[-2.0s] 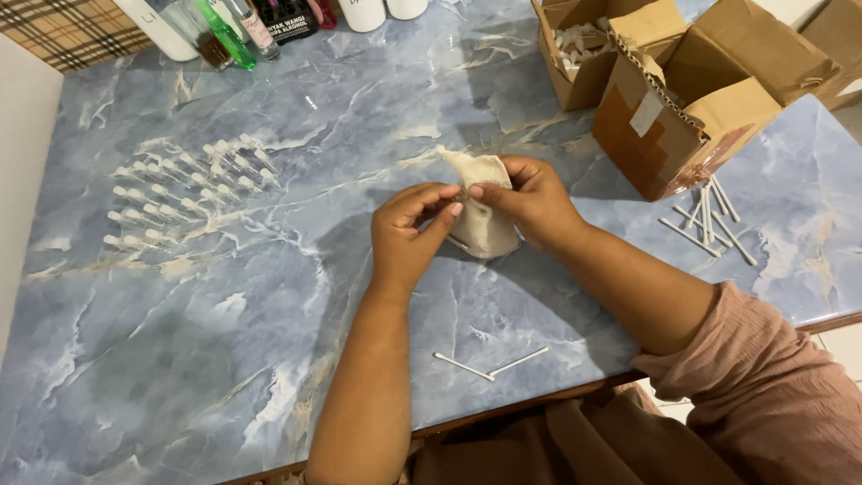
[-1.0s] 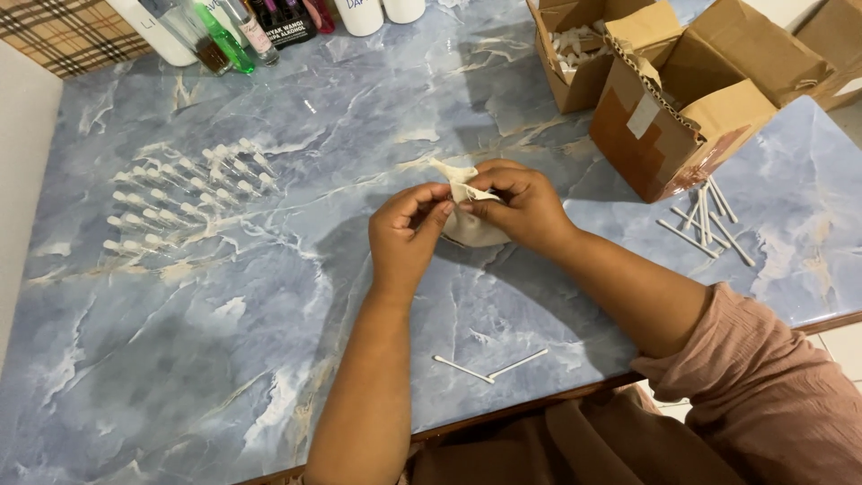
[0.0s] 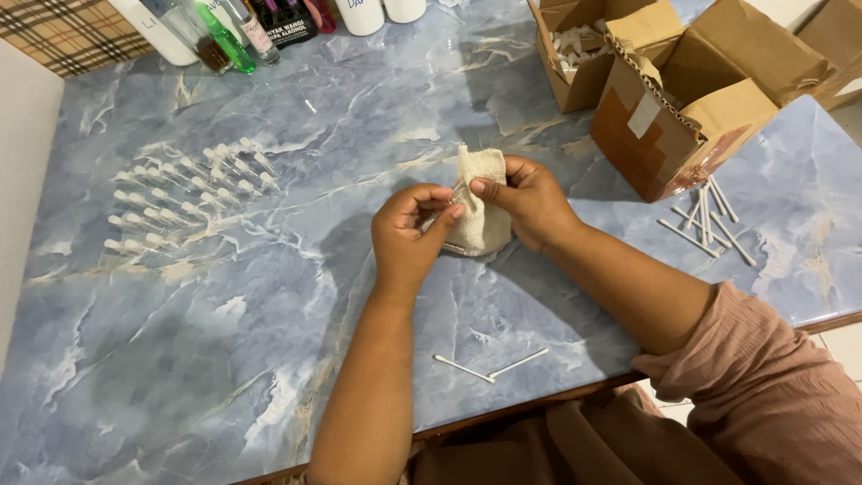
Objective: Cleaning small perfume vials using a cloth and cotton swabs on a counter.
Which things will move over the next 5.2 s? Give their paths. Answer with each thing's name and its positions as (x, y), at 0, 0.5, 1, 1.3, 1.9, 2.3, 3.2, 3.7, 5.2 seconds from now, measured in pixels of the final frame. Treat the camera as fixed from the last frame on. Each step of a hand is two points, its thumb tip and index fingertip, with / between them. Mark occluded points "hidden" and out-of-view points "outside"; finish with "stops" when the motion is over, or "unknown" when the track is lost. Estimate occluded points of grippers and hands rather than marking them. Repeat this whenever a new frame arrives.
cream cloth: (480, 209) (469, 218) (477, 213) (477, 213) (478, 216) (478, 214) (473, 222) (473, 236) (463, 269)
left hand: (464, 207)/(448, 191) (448, 196)/(443, 183) (465, 209)/(448, 185) (462, 205)/(450, 193) (462, 204)/(451, 191) (465, 203)/(451, 187) (451, 201)/(448, 179) (449, 207)/(450, 187) (448, 214)/(454, 188)
right hand: (464, 182)/(469, 173) (460, 204)/(464, 190) (453, 193)/(460, 186) (455, 191)/(462, 183) (456, 198)/(466, 190) (457, 189)/(466, 182) (457, 203)/(460, 192) (461, 216)/(460, 204) (488, 196)/(493, 194)

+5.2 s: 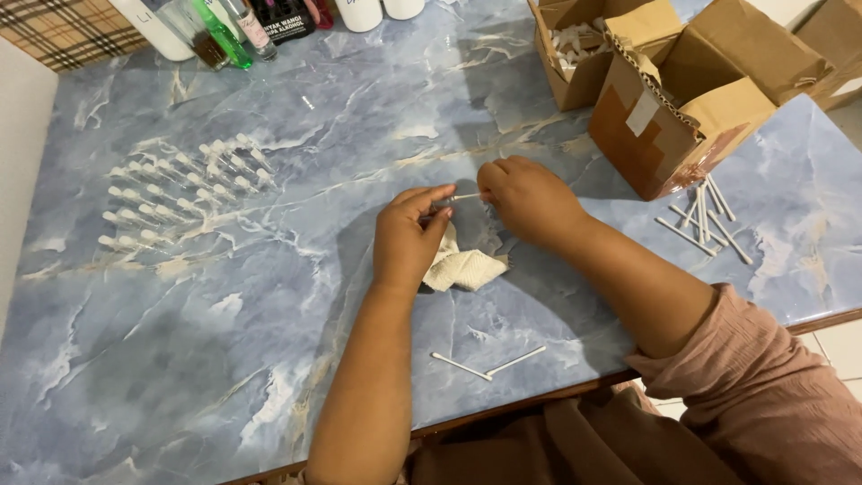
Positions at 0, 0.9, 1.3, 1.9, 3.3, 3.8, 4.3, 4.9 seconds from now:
right hand: (486, 194)/(491, 191) (474, 197)/(475, 199) stops

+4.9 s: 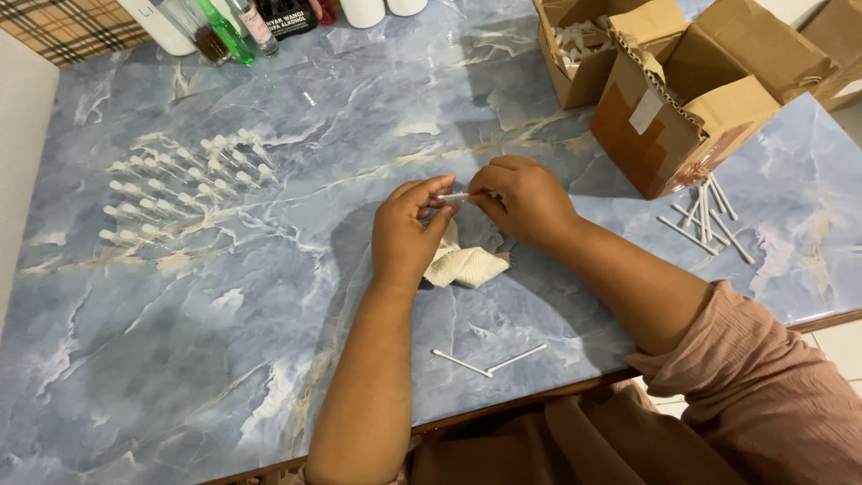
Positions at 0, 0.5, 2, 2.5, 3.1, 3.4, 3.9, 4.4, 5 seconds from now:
white cotton swab: (462, 197) (461, 196) hidden hidden (458, 213) (459, 215) (462, 218) (482, 213) (482, 213)
left hand: (451, 209)/(454, 176) (453, 209)/(454, 175) (455, 199)/(448, 175) (452, 200)/(447, 176) (445, 194)/(444, 172) (444, 196)/(439, 173) (449, 219)/(429, 164) (484, 195)/(466, 142) (568, 11)/outside
right hand: (476, 195)/(476, 192) (476, 195)/(475, 191) (467, 210)/(459, 180) (465, 208)/(457, 181) (463, 222)/(459, 207) (463, 223)/(460, 212) (466, 225)/(463, 217) (508, 186)/(508, 181) outside

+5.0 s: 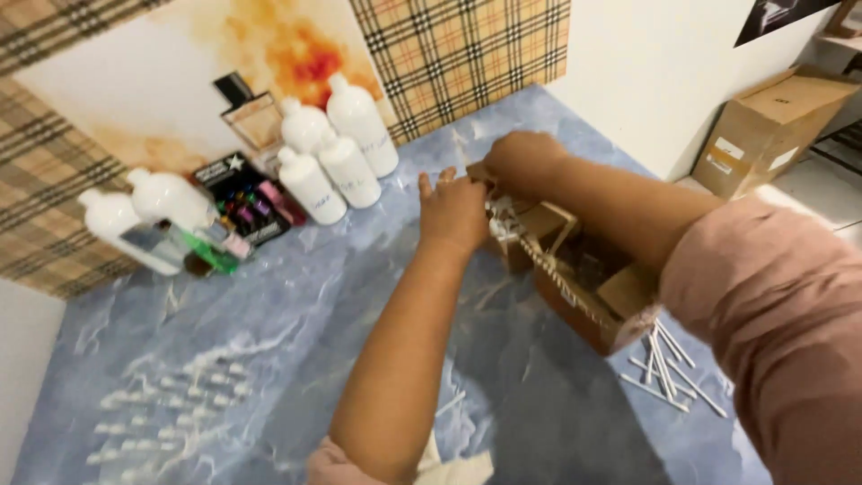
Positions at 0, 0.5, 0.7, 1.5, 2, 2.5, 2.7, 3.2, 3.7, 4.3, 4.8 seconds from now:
white cotton swab: (451, 403) (451, 403) (451, 403) (451, 403) (451, 403) (451, 403) (451, 403) (451, 403) (451, 403) (451, 403) (436, 384)
white spray cap with dip tube: hidden hidden hidden (473, 170) (446, 327) (445, 373) (449, 378) (442, 379) (436, 384) (412, 382) (404, 379)
left hand: (485, 211)/(488, 194) (494, 219)/(500, 209) (489, 218)/(494, 210) (466, 192)/(475, 175) (435, 342)/(440, 322) (436, 393)/(432, 371) (439, 393)/(434, 370) (435, 391)/(431, 370) (430, 386)/(428, 374) (400, 384)/(406, 367) (398, 382)/(399, 363)
right hand: (493, 192)/(503, 174) (519, 210)/(520, 211) (521, 207)/(523, 214) (481, 186)/(473, 167) (454, 339)/(438, 312) (444, 383)/(440, 366) (448, 385)/(446, 368) (443, 383)/(440, 370) (439, 390)/(435, 376) (452, 397)/(454, 390) (450, 372)/(450, 372)

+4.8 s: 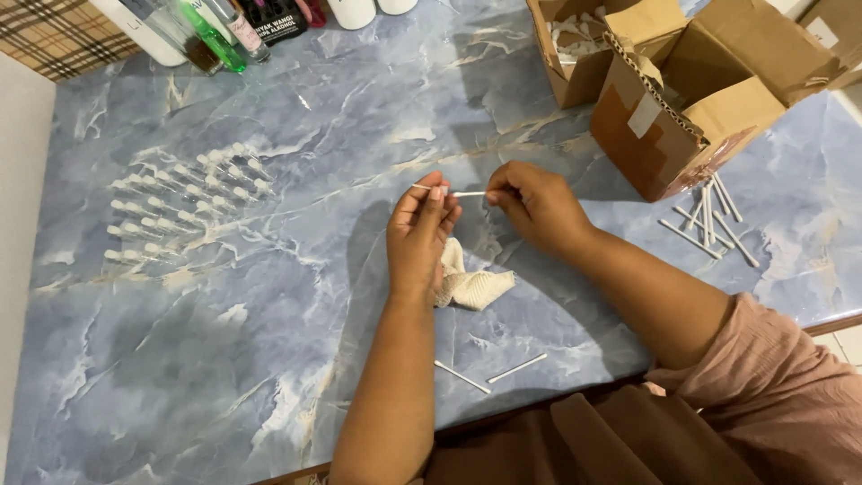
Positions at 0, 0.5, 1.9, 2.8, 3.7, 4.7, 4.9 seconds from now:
cream cloth: (470, 284) (470, 284) (470, 284) (470, 284) (470, 284) (504, 172) (488, 198)
white cotton swab: (480, 194) (478, 194) (480, 200) (482, 201) (476, 230) (477, 245) (477, 245)
white spray cap with dip tube: (440, 191) (445, 191) (450, 193) (453, 194) (435, 193) (452, 186) (468, 198)
left hand: (436, 191)/(436, 176) (441, 191)/(440, 178) (440, 190)/(449, 181) (443, 190)/(450, 183) (430, 188)/(433, 173) (449, 194)/(443, 180) (468, 200)/(463, 189)
right hand: (489, 193)/(490, 192) (487, 195)/(485, 187) (485, 201)/(485, 199) (490, 201)/(487, 202) (482, 227)/(486, 215) (536, 155)/(540, 159) (509, 172)/(513, 171)

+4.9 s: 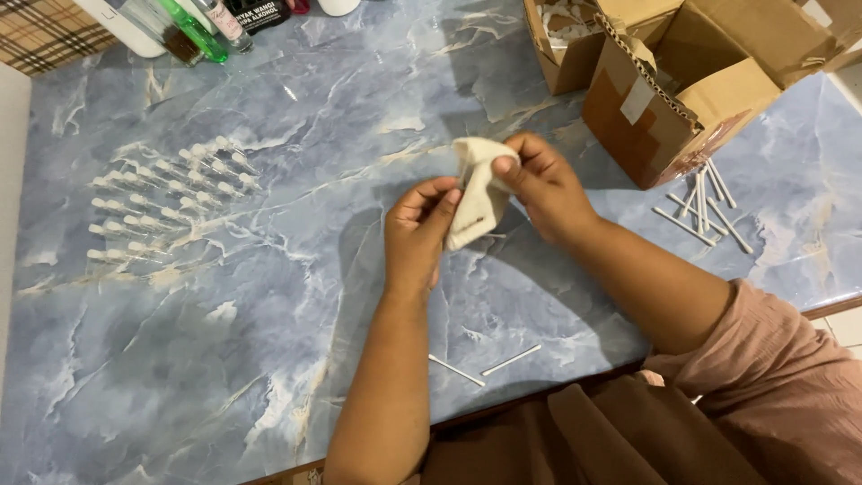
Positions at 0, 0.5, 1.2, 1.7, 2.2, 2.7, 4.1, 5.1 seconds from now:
cream cloth: (478, 189) (498, 198) (503, 184) (479, 263) stops
small clear glass vial: hidden hidden hidden hidden hidden hidden (427, 179) (440, 166)
white spray cap with dip tube: (458, 189) (473, 187) (470, 192) (427, 184) (463, 194) (444, 159) (438, 173) (435, 149)
left hand: (458, 191)/(453, 180) (474, 201)/(453, 183) (466, 199)/(451, 178) (432, 186)/(420, 175) (476, 198)/(462, 187) (436, 201)/(404, 158) (441, 194)/(415, 149) (444, 192)/(442, 169)
right hand: (499, 161)/(504, 160) (482, 169)/(501, 134) (493, 156)/(512, 129) (462, 237)/(452, 213) (471, 189)/(470, 182) (452, 157)/(447, 150) (441, 196)/(417, 155) (425, 177)/(423, 138)

